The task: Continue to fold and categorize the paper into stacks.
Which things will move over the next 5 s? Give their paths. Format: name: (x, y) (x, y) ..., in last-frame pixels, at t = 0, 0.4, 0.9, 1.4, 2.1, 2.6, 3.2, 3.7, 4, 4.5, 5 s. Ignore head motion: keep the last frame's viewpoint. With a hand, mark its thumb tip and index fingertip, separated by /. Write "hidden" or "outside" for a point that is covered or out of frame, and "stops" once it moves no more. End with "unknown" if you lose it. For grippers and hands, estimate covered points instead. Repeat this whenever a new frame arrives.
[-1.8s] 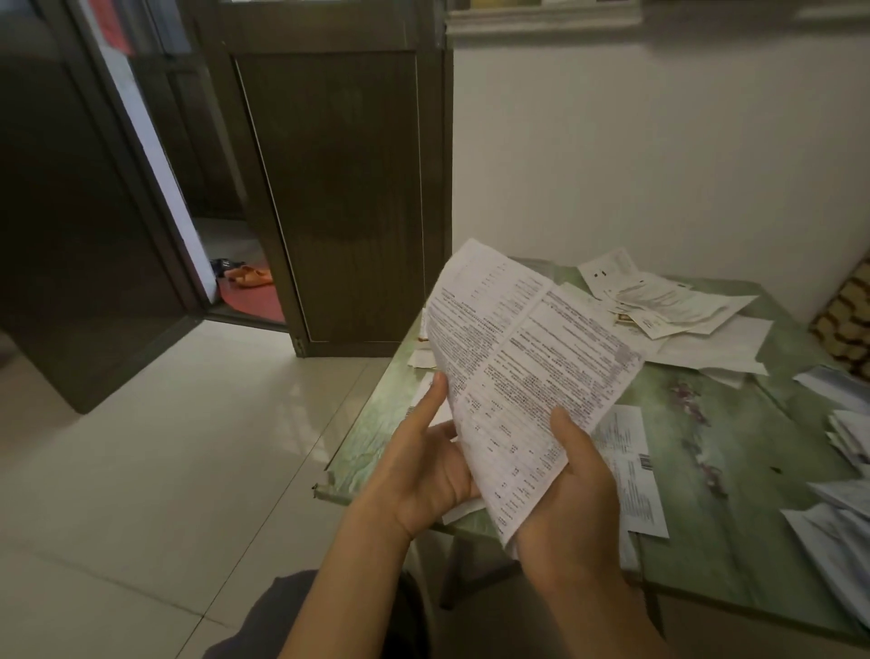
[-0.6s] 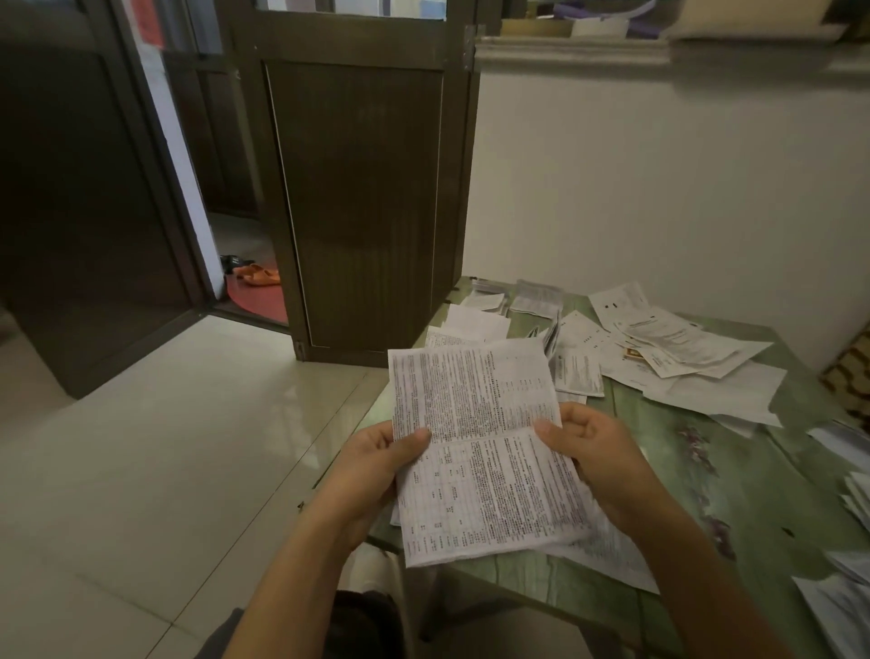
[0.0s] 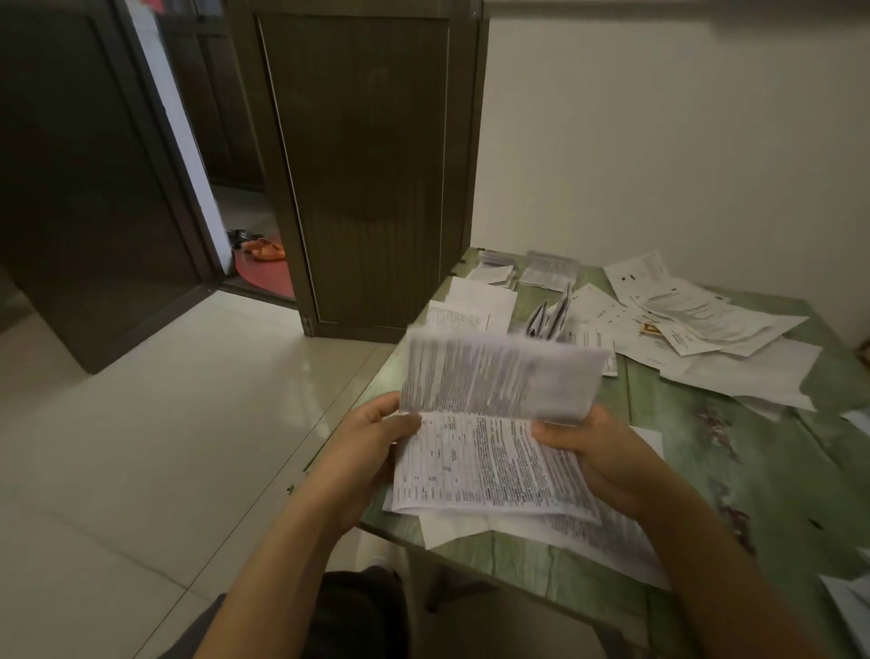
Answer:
densely printed white leaflet: (496, 424) (491, 506) (500, 497) (478, 420) (474, 448) (462, 419) (470, 427) (477, 477) (463, 433) (608, 341) (558, 332)
left hand: (420, 413)/(442, 409) (415, 433)/(420, 457) (438, 420)/(446, 448) (466, 419)/(470, 419) (466, 413)/(474, 425) (455, 410)/(463, 395) (438, 394)/(453, 417) (457, 403)/(460, 442) (420, 382)/(451, 405) (447, 395)/(469, 390) (433, 388)/(455, 379)
right hand: (527, 429)/(513, 410) (540, 388)/(505, 398) (481, 443)/(478, 450) (504, 392)/(490, 393) (514, 422)/(498, 445) (479, 429)/(469, 417) (506, 409)/(487, 431) (495, 423)/(511, 451) (484, 448)/(494, 460) (646, 355)/(646, 344) (621, 352)/(616, 355)

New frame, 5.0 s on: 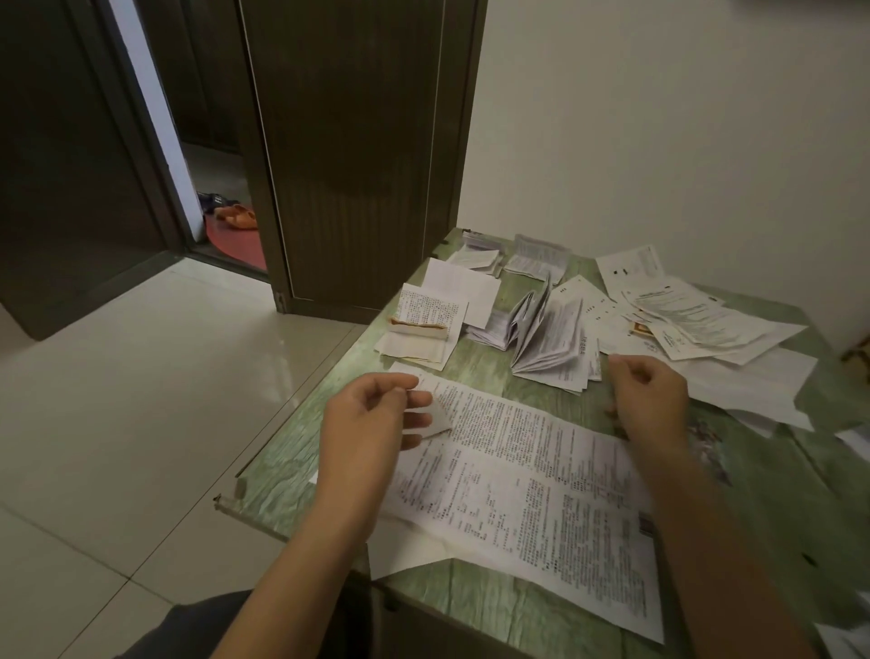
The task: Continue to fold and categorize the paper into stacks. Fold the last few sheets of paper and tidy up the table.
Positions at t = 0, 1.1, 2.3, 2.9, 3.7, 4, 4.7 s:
small folded paper slip: (431, 417) (432, 387) (406, 338) (401, 339) hidden hidden hidden
large leaflet with barcode and blank back: (523, 489) (523, 489) (523, 489) (523, 489) (507, 495) (473, 432) (467, 458)
left hand: (395, 387)/(420, 378) (396, 370)/(411, 384) (384, 366)/(403, 358) (372, 363)/(388, 357) (428, 434)/(396, 372) (427, 380)/(363, 356) (403, 403)/(415, 395)
right hand: (611, 354)/(605, 357) (457, 397)/(459, 358) (433, 322)/(422, 321) (477, 344)/(456, 335) (490, 421)/(511, 422) (526, 371)/(523, 364) (519, 396)/(504, 389)

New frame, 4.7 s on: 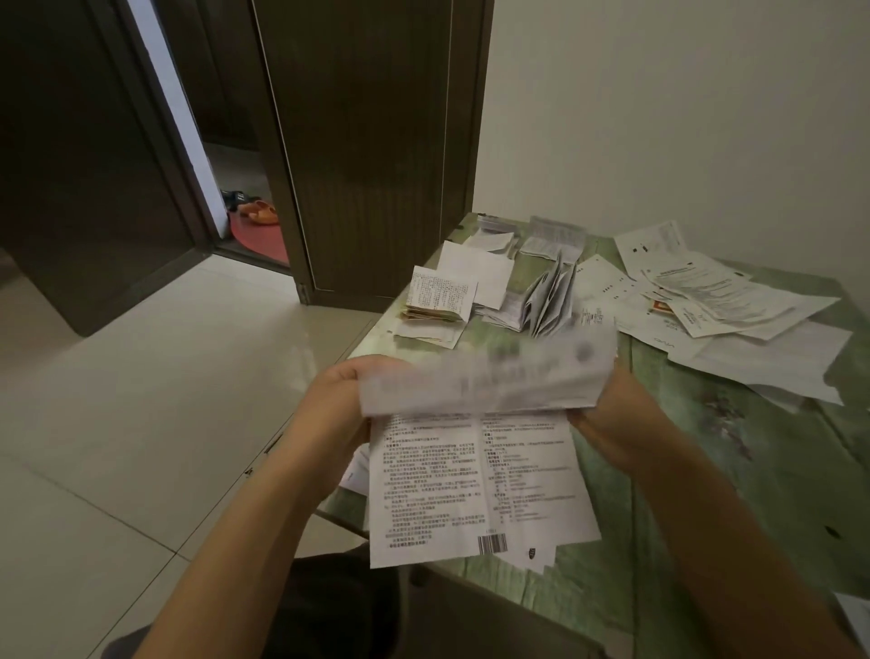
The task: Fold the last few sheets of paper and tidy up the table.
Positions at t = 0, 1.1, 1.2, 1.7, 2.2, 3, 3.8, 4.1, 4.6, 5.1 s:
large leaflet with barcode and blank back: (483, 435) (482, 394) (484, 392) (472, 383) (477, 404) (479, 463) (475, 380) (472, 385) (474, 420) (454, 408)
left hand: (418, 382)/(429, 374) (384, 325)/(453, 373) (425, 346)/(458, 375) (428, 374)/(434, 373) (388, 345)/(427, 366) (438, 374)/(457, 393) (447, 364)/(446, 365) (444, 384)/(463, 380) (462, 396)/(475, 395) (428, 351)/(433, 374)
right hand: (532, 375)/(516, 366) (523, 361)/(510, 358) (522, 357)/(511, 355) (516, 382)/(490, 373) (533, 392)/(533, 404) (479, 415)/(489, 424) (497, 388)/(493, 388) (503, 388)/(483, 368) (502, 390)/(473, 392) (470, 420)/(466, 396)

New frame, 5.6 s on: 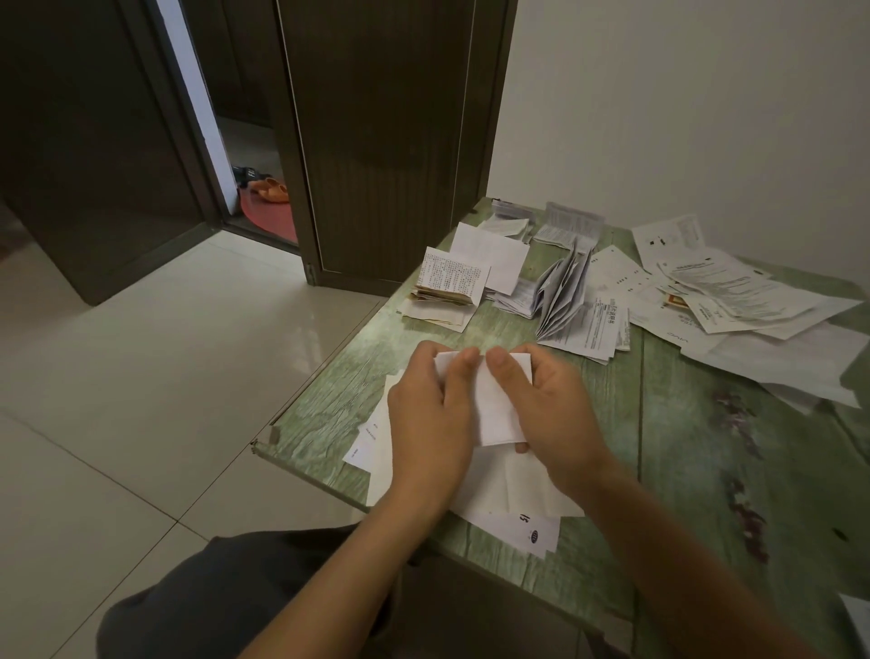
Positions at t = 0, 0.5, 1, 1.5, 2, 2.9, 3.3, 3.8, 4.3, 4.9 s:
large leaflet with barcode and blank back: (489, 401) (503, 384) (558, 341) (668, 270) (604, 326) stops
cream-colored leaflet: (496, 480) (496, 480) (496, 480) (496, 480) (496, 480) (453, 431) (464, 389) (491, 359) (504, 385) (507, 435)
left hand: (470, 341)/(469, 369) (452, 319)/(454, 377) (509, 326)/(513, 368) (504, 337)/(532, 333) (467, 341)/(483, 334) (486, 362)/(461, 359) (452, 309)/(444, 337) (443, 350)/(448, 340) (431, 321)/(454, 349) (487, 376)/(487, 387)
right hand: (489, 348)/(489, 374) (513, 333)/(502, 364) (589, 309)/(587, 324) (677, 309)/(661, 310) (638, 334)/(649, 331) (553, 340)/(545, 335) (481, 394)/(472, 392) (530, 356)/(515, 341) (544, 356)/(537, 359) (501, 413)/(498, 410)

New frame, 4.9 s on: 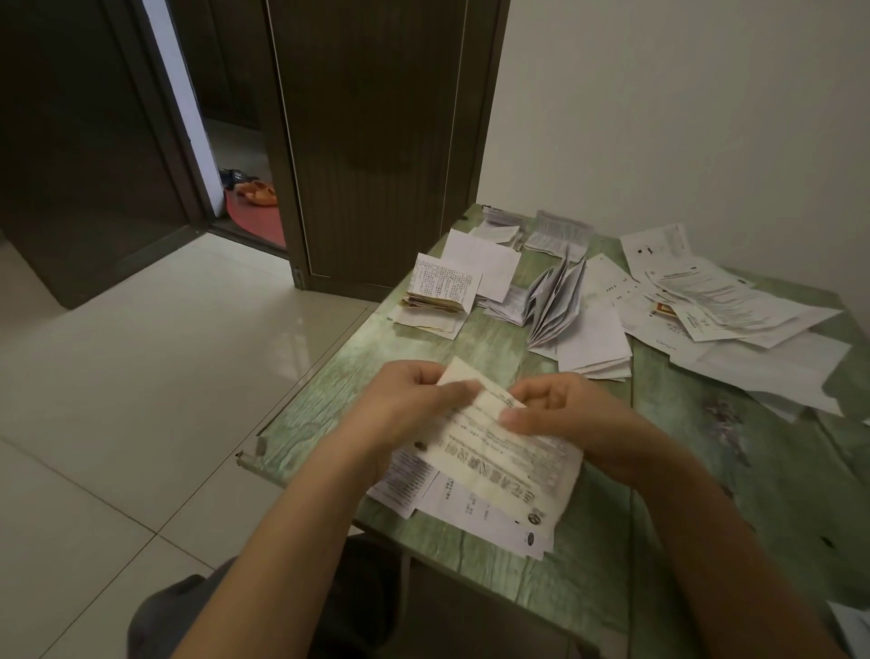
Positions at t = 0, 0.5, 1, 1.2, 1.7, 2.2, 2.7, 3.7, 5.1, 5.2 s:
cream-colored leaflet: (500, 446) (500, 374) (497, 400) (498, 409) (495, 417) (482, 408) (495, 373) (470, 349) stops
small white printed leaflet: (404, 482) (404, 482) (404, 482) (404, 482) (404, 482) (404, 482) (404, 482) (416, 392) (465, 404) (470, 409)
left hand: (481, 385)/(480, 396) (478, 380)/(474, 378) (453, 348)/(468, 364) (476, 373)/(479, 383) (479, 373)/(488, 378) (458, 359)/(468, 364) (468, 399)/(423, 352) (440, 337)/(450, 332) (440, 364)/(457, 376) (444, 370)/(462, 378)
right hand: (494, 422)/(490, 419) (517, 355)/(508, 353) (521, 382)/(511, 388) (511, 383)/(495, 385) (495, 379)/(493, 385) (508, 380)/(506, 382) (539, 370)/(534, 366) (494, 352)/(476, 378) (519, 358)/(490, 369) (498, 362)/(480, 373)

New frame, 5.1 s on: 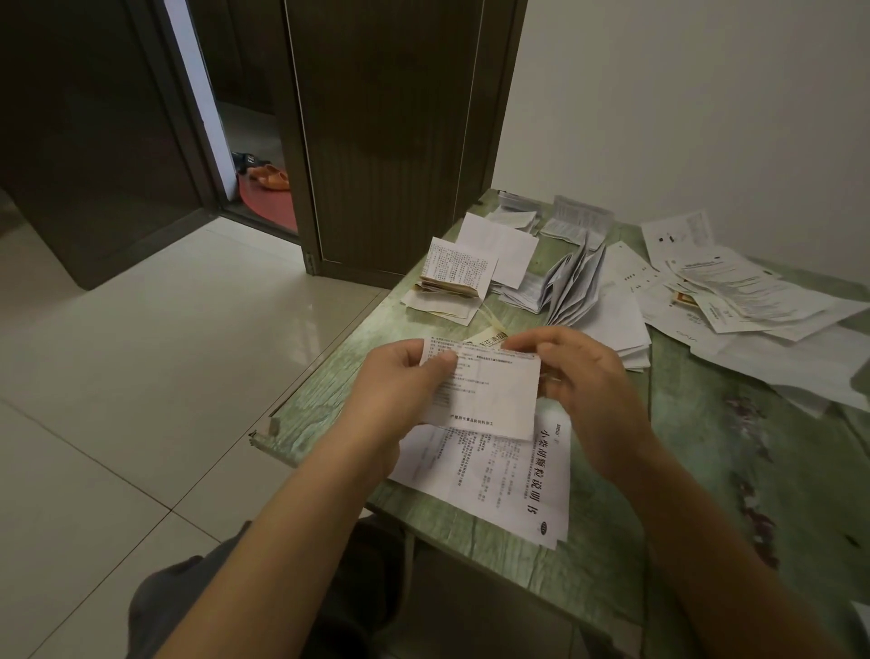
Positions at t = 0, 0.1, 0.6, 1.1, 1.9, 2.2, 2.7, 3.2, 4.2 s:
small white printed leaflet: (483, 389) (487, 394) (489, 422) (471, 371) (496, 370) (529, 313) (511, 358) (527, 343) (563, 333)
white leaflet with bold Chinese title: (489, 473) (489, 473) (489, 473) (489, 473) (489, 473) (489, 473) (489, 473) (498, 460) (478, 413)
left hand: (455, 349)/(472, 361) (459, 355)/(477, 364) (487, 358)/(490, 372) (466, 364)/(469, 364) (455, 350)/(471, 361) (454, 334)/(473, 330) (450, 352)/(473, 342) (489, 441)/(475, 359) (469, 361)/(449, 387)
right hand: (535, 345)/(506, 355) (514, 348)/(495, 359) (483, 384)/(486, 392) (502, 354)/(496, 356) (525, 345)/(511, 357) (564, 322)/(553, 308) (525, 358)/(518, 351) (557, 332)/(543, 331) (594, 318)/(580, 317)

